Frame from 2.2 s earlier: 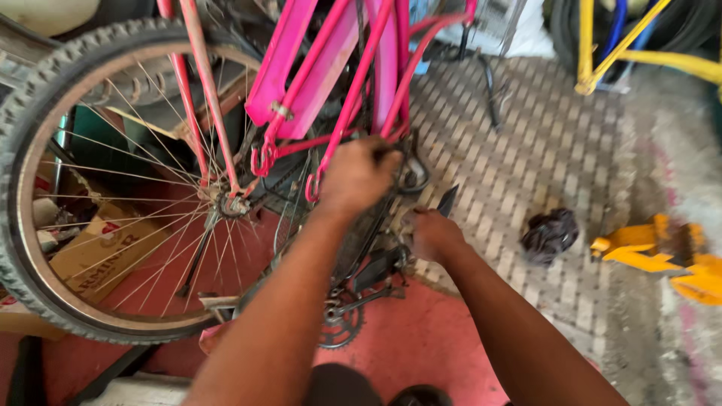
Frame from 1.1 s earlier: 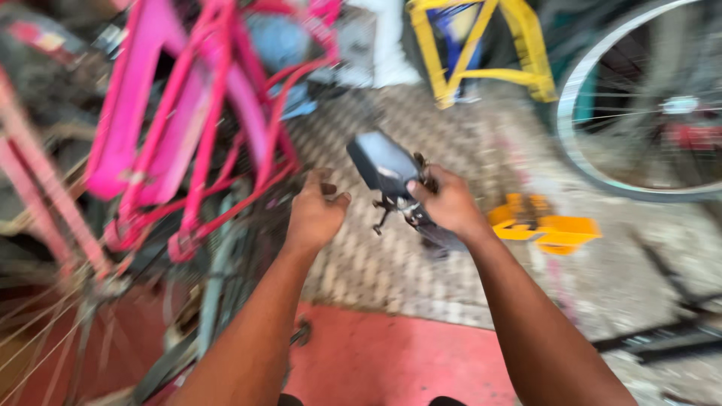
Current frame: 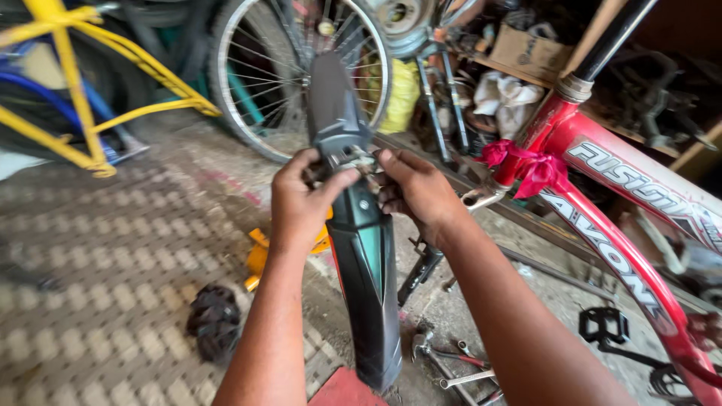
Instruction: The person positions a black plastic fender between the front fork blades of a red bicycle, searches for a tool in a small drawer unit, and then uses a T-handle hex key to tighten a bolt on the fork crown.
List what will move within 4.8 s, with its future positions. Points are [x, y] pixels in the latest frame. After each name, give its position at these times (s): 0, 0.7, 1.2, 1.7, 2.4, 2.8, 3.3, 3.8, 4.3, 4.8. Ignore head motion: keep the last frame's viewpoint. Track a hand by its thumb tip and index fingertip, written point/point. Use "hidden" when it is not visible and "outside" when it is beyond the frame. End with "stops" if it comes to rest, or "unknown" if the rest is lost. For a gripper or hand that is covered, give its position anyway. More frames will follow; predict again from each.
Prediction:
black plastic fender with red stripe: [354, 214] [271, 151] [313, 113] [384, 127] [343, 152] [347, 157] [403, 186] [391, 180] [392, 177] [388, 173]
left hand: [352, 175]/[341, 163] [262, 142]/[250, 144] [306, 90]/[278, 81] [385, 107]/[360, 96] [327, 131]/[313, 131] [315, 136]/[308, 138] [372, 171]/[367, 167] [377, 172]/[370, 165] [378, 171]/[370, 159] [377, 170]/[371, 158]
right hand: [385, 153]/[374, 168] [403, 284]/[407, 272] [489, 239]/[478, 245] [526, 227]/[504, 228] [526, 222]/[529, 231] [521, 249]/[528, 259] [397, 192]/[407, 191] [394, 159]/[394, 172] [403, 158]/[402, 171] [395, 164]/[399, 164]

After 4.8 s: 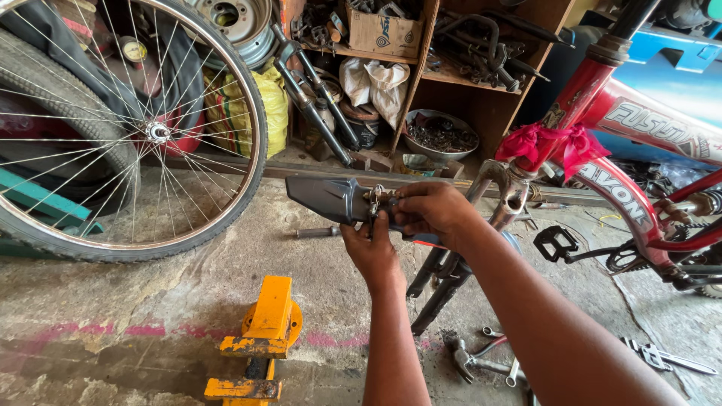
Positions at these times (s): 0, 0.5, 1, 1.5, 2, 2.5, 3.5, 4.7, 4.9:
black plastic fender with red stripe: [395, 212] [397, 209] [399, 209] [399, 210] [410, 217] [413, 228] [440, 228] [488, 235] [489, 238]
left hand: [383, 215]/[358, 203] [386, 213]/[360, 202] [387, 211]/[361, 200] [388, 211]/[362, 199] [390, 212]/[367, 200] [375, 219]/[355, 217] [409, 247]/[398, 242] [440, 241]/[392, 229] [441, 237]/[406, 225]
right hand: [401, 199]/[397, 195] [411, 181]/[410, 203] [412, 191]/[409, 189] [415, 188]/[410, 189] [439, 197]/[437, 190] [513, 266]/[511, 241] [519, 252]/[526, 222] [550, 263]/[563, 224] [554, 265]/[560, 225]

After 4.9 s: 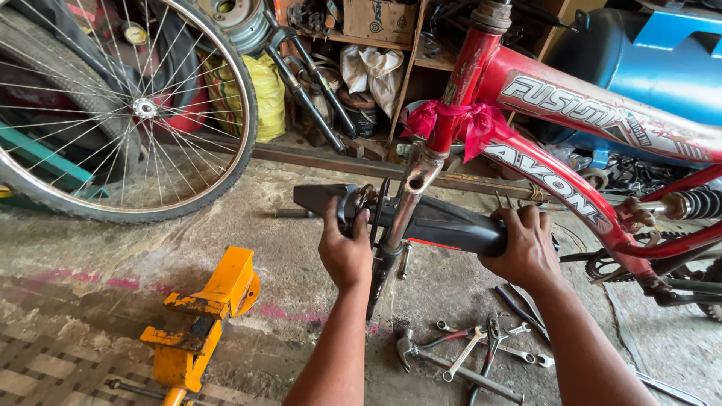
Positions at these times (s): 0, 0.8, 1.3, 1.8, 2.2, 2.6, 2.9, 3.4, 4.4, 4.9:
left hand: [363, 214]/[330, 200] [364, 198]/[350, 204] [366, 190]/[354, 198] [367, 196]/[355, 198] [361, 197]/[349, 198] [356, 194]/[346, 194] [358, 188]/[346, 191] [356, 192]/[350, 193] [357, 199]/[352, 190] [368, 199]/[359, 187]
right hand: [486, 255]/[495, 213] [490, 256]/[500, 216] [470, 262]/[493, 221] [418, 250]/[439, 208] [412, 245]/[429, 209] [409, 244]/[426, 203] [409, 239]/[425, 196] [411, 239]/[424, 195] [415, 242]/[428, 202] [409, 244]/[426, 201]

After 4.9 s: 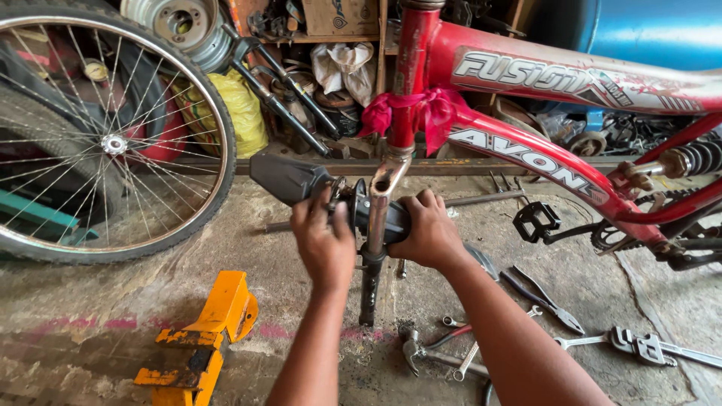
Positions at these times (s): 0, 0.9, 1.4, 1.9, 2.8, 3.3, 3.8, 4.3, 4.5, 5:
black plastic fender with red stripe: [381, 220] [401, 217] [395, 219] [394, 222] [397, 220] [391, 222] [389, 220] [393, 218] [402, 216] [404, 217]
left hand: [340, 208]/[329, 196] [362, 222]/[328, 192] [360, 225]/[329, 193] [359, 226]/[328, 194] [359, 226]/[330, 194] [359, 226]/[328, 194] [358, 227]/[329, 195] [362, 219]/[322, 185] [361, 222]/[336, 182] [362, 216]/[320, 181]
right hand: [391, 249]/[402, 200] [404, 191]/[409, 173] [381, 184]/[379, 186] [380, 185]/[378, 189] [406, 190]/[413, 183] [366, 200]/[375, 187] [359, 199]/[366, 183] [473, 160]/[467, 154] [466, 171]/[465, 154] [447, 178]/[432, 173]

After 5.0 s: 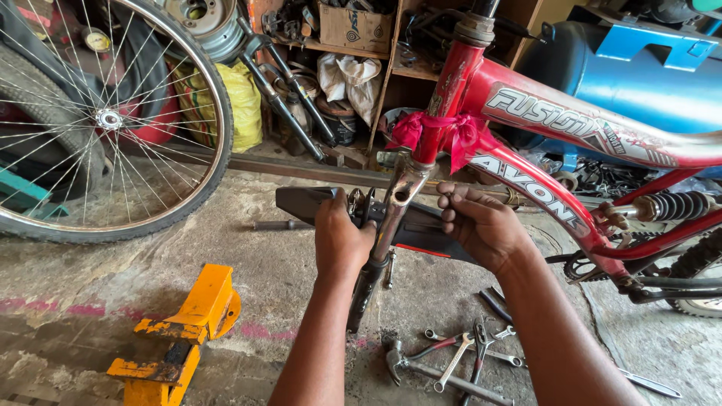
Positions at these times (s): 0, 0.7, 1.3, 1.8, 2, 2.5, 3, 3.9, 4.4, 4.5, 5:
right hand: [457, 196]/[444, 190] [401, 208]/[398, 196] [387, 209]/[391, 198] [384, 207]/[391, 197] [383, 209]/[390, 196] [382, 209]/[393, 198] [381, 213]/[389, 197] [378, 209]/[384, 195] [378, 207]/[383, 198] [377, 204]/[381, 197] [378, 210]/[386, 196]

